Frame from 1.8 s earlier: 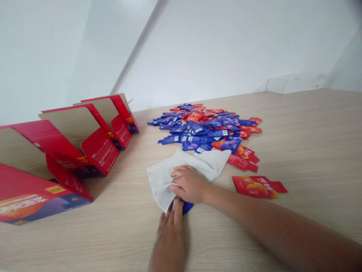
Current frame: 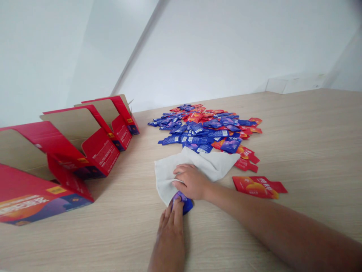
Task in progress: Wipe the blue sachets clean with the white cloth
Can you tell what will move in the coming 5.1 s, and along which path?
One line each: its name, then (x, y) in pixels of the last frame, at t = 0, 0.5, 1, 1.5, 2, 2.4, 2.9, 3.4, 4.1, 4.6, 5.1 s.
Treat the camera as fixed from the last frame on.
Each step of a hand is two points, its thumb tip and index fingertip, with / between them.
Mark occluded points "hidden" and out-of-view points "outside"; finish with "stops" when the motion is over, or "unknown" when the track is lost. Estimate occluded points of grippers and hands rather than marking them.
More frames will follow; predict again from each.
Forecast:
white cloth: (191, 169) (189, 169) (181, 175) (186, 172) (193, 168) (179, 176) (187, 172) (188, 169) (187, 169) (179, 175) (188, 170)
right hand: (173, 184)/(175, 184) (172, 182)/(175, 183) (170, 194)/(173, 193) (172, 190)/(174, 190) (174, 180)/(177, 182) (169, 197)/(173, 195) (172, 189)/(174, 189) (172, 183)/(175, 184) (172, 183)/(175, 184) (170, 196)/(173, 196) (172, 186)/(175, 187)

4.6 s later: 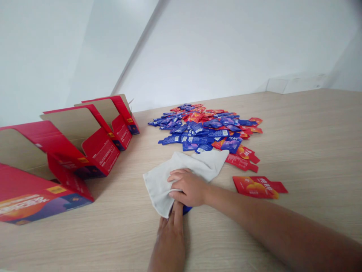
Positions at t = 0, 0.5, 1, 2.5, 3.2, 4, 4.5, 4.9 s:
white cloth: (179, 175) (188, 170) (188, 169) (190, 168) (190, 168) (188, 171) (188, 168) (183, 173)
right hand: (170, 196)/(174, 196) (172, 186)/(175, 187) (172, 182)/(176, 183) (173, 182)/(176, 182) (173, 181)/(177, 182) (172, 185)/(176, 187) (173, 181)/(176, 182) (170, 190)/(174, 190)

